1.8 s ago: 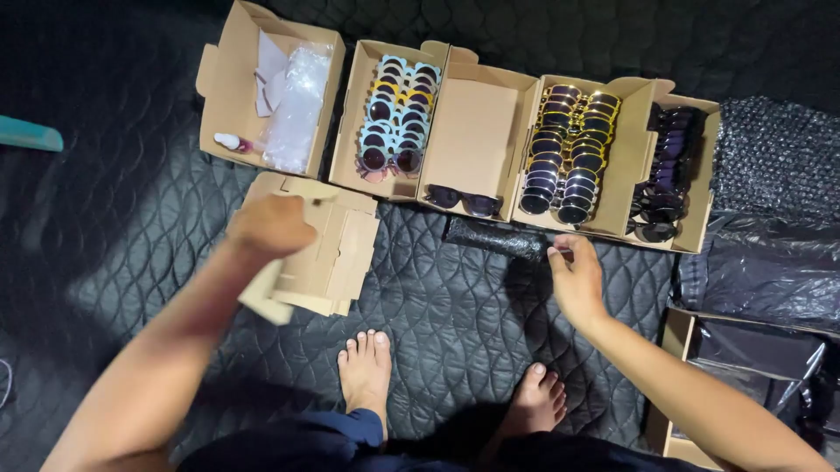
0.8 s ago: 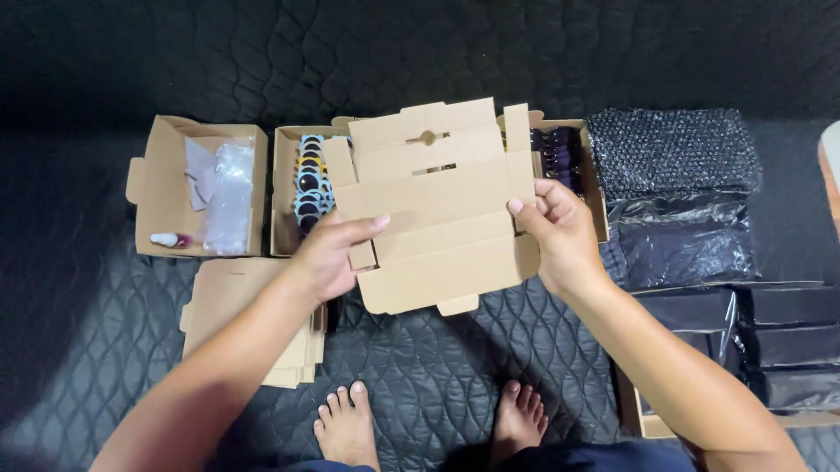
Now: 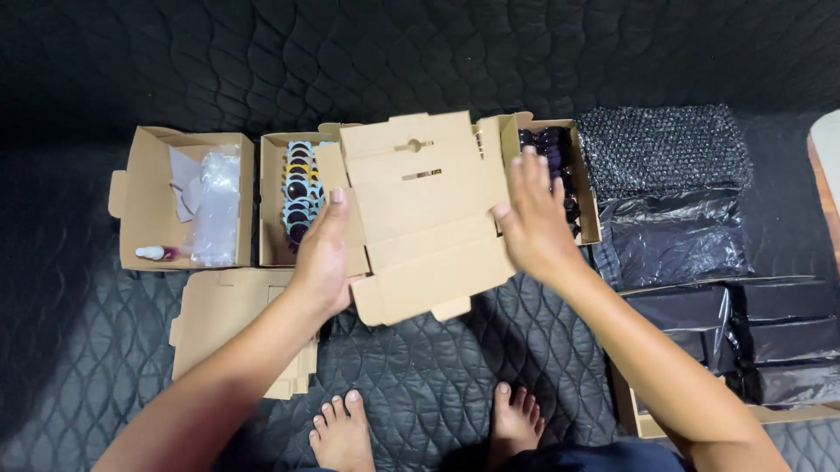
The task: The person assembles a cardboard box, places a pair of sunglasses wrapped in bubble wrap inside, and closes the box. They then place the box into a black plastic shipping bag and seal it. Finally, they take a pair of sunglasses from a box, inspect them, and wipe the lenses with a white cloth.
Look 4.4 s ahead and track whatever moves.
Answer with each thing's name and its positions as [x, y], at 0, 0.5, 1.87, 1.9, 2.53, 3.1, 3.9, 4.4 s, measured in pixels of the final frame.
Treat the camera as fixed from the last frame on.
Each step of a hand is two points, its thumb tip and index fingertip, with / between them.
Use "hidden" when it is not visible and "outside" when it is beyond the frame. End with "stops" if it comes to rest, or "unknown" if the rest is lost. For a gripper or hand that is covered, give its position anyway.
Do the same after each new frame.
brown cardboard mailer box: [420, 219] [431, 222] [431, 263] [432, 263] [431, 272] [423, 278] [420, 313] [295, 178]
left hand: [330, 195]/[355, 188] [366, 200]/[364, 171] [343, 186]/[366, 188] [343, 186]/[367, 189] [338, 192]/[376, 205] [376, 234]/[369, 217] [395, 272]/[417, 259] [250, 191]/[231, 172]
right hand: [494, 206]/[514, 162] [511, 195]/[507, 160] [507, 189]/[500, 174] [511, 192]/[502, 182] [496, 191]/[479, 190] [468, 215]/[462, 208] [422, 260]/[433, 260] [452, 285]/[451, 271]

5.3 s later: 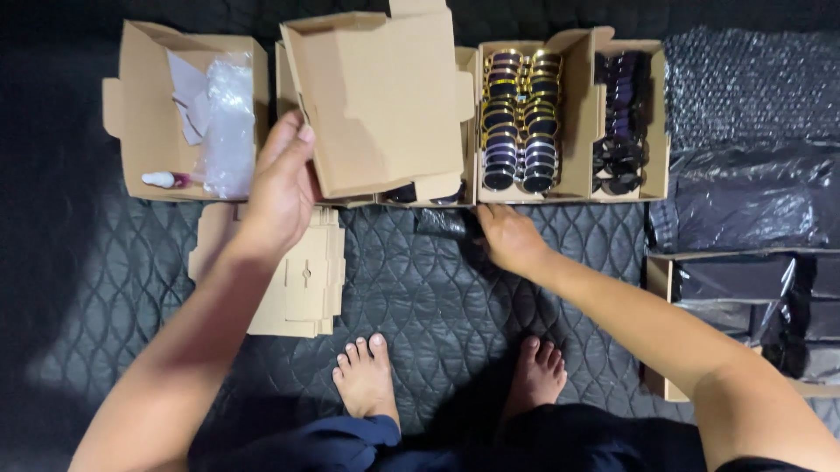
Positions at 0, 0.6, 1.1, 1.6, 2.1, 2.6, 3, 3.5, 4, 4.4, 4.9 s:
brown cardboard mailer box: [374, 108] [358, 81] [466, 123] [458, 118] [441, 116] [425, 109] [441, 91] [443, 107] [455, 113] [465, 130] [462, 139]
sunglasses wrapped in black bubble wrap: [457, 223] [474, 214] [444, 150] [427, 165] [421, 163] [417, 158] [436, 149] [445, 159] [461, 167] [466, 176] [465, 165]
left hand: [304, 129]/[307, 108] [346, 143]/[324, 113] [432, 191]/[409, 152] [446, 168]/[428, 146] [411, 147]/[408, 144] [405, 137]/[410, 135] [404, 159]/[387, 129] [380, 146]/[340, 94] [361, 132]/[379, 132] [374, 133]/[368, 119] [346, 127]/[385, 128]
right hand: [480, 237]/[483, 219] [484, 241]/[491, 210] [445, 198]/[455, 155] [449, 209]/[450, 171] [468, 195]/[481, 181] [492, 177]/[492, 163] [497, 187]/[517, 140] [509, 185]/[517, 140] [556, 120]/[532, 116] [552, 127]/[568, 74] [583, 93]/[544, 109]

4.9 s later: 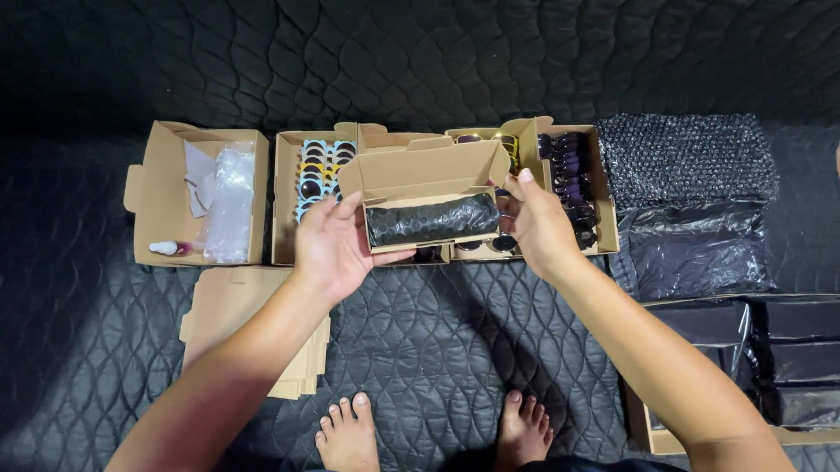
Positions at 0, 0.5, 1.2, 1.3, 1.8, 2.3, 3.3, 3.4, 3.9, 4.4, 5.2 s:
brown cardboard mailer box: [428, 199] [432, 203] [427, 219] [426, 221] [420, 222] [410, 223] [413, 226] [413, 226] [408, 231] [404, 230] [421, 270]
left hand: [333, 193]/[365, 192] [358, 208]/[370, 180] [354, 213]/[366, 195] [343, 200]/[363, 198] [363, 211]/[364, 196] [382, 209]/[362, 167] [397, 215]/[378, 173] [398, 213]/[378, 173] [391, 207]/[374, 181] [373, 203]/[364, 174] [401, 212]/[424, 205]
right hand: [518, 162]/[491, 174] [497, 189]/[489, 175] [508, 188]/[486, 182] [506, 188]/[484, 185] [478, 221]/[466, 197] [456, 234]/[451, 215] [430, 237]/[429, 213] [429, 237]/[426, 218] [418, 267]/[415, 224] [437, 246]/[442, 211] [420, 263]/[415, 210]

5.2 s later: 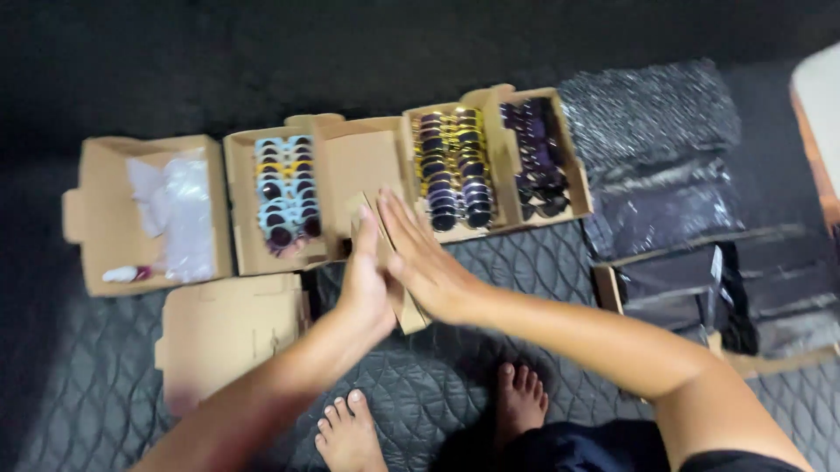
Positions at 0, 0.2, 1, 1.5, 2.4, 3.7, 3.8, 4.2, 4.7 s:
brown cardboard mailer box: [394, 266] [431, 286] [333, 238] [360, 238] [421, 264] [559, 176] [569, 174] [530, 181] [496, 195]
black plastic shipping bag: [660, 212] [660, 212] [660, 212] [680, 196] [547, 158] [428, 168] [424, 174] [431, 166] [435, 175]
left hand: [363, 209]/[389, 197] [410, 201]/[432, 200] [324, 207]/[341, 203] [350, 208]/[361, 210] [409, 222]/[412, 212] [392, 198]/[398, 180] [392, 201]/[405, 189] [397, 210]/[408, 201] [404, 210]/[415, 207]
right hand: [389, 260]/[379, 205] [401, 203]/[401, 157] [613, 200]/[618, 192] [619, 210]/[627, 204] [571, 187]/[568, 146] [546, 211]/[563, 178] [554, 207]/[577, 175] [534, 211]/[564, 166] [514, 219]/[526, 171]

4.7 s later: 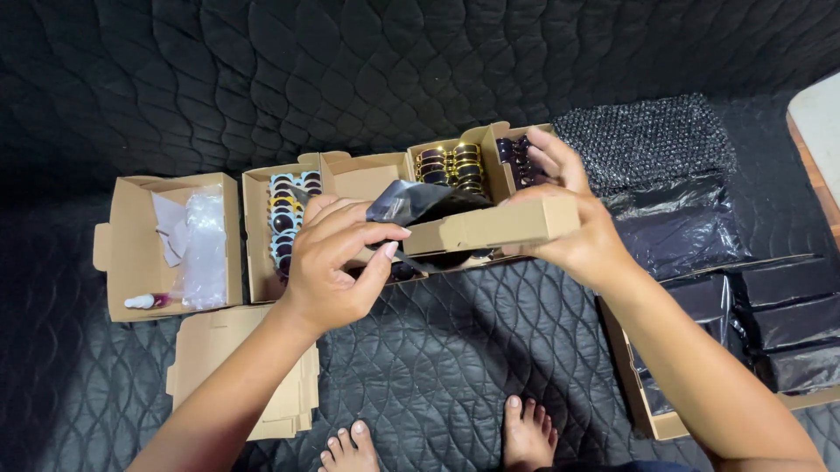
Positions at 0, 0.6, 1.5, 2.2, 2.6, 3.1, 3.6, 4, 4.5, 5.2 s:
brown cardboard mailer box: [483, 227] [528, 167] [471, 208] [441, 223] [437, 232] [458, 251] hidden hidden hidden hidden
black plastic shipping bag: [420, 210] [391, 166] [391, 169] [383, 178] [387, 191] [395, 204] [411, 194] [411, 188] [428, 191] [428, 196]
left hand: [394, 241]/[404, 238] [349, 226]/[343, 233] [385, 186]/[368, 183] [390, 204]/[374, 201] [390, 202]/[373, 200] [407, 213]/[391, 211] [426, 226]/[403, 216] [425, 224]/[411, 223] [377, 204]/[378, 204] [381, 209]/[378, 197]
right hand: [501, 249]/[510, 205] [521, 189]/[531, 171] [506, 229]/[508, 221] [477, 240]/[485, 216] [464, 257]/[480, 215] [454, 259]/[469, 223] [445, 246]/[458, 222] [448, 235]/[455, 210] [477, 232]/[481, 205] [461, 240]/[485, 197]

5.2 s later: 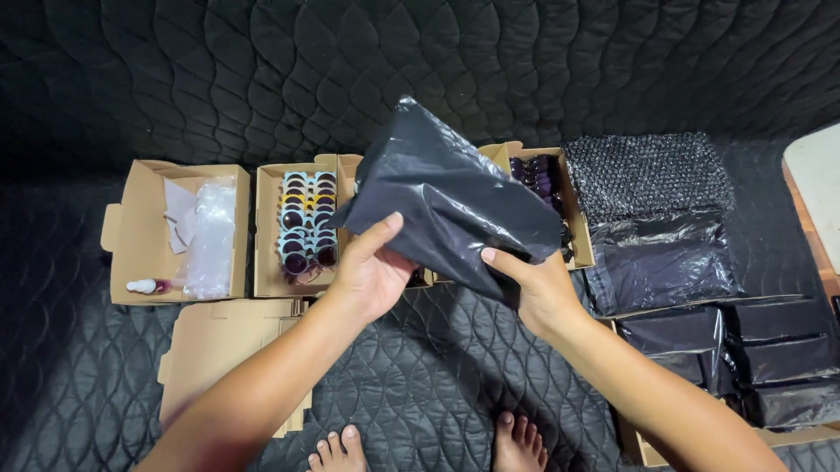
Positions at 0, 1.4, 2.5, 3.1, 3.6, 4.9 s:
black plastic shipping bag: [449, 203] [431, 225] [424, 240] [404, 242] [419, 258] [424, 257]
left hand: [401, 212]/[398, 200] [364, 239]/[367, 223] [353, 252]/[355, 243] [359, 240]/[358, 233] [384, 252]/[377, 246] [384, 244]/[372, 223]
right hand: [477, 250]/[501, 210] [530, 228]/[528, 229] [523, 228]/[544, 196] [491, 270]/[472, 233] [450, 293]/[437, 259] [472, 296]/[471, 230]

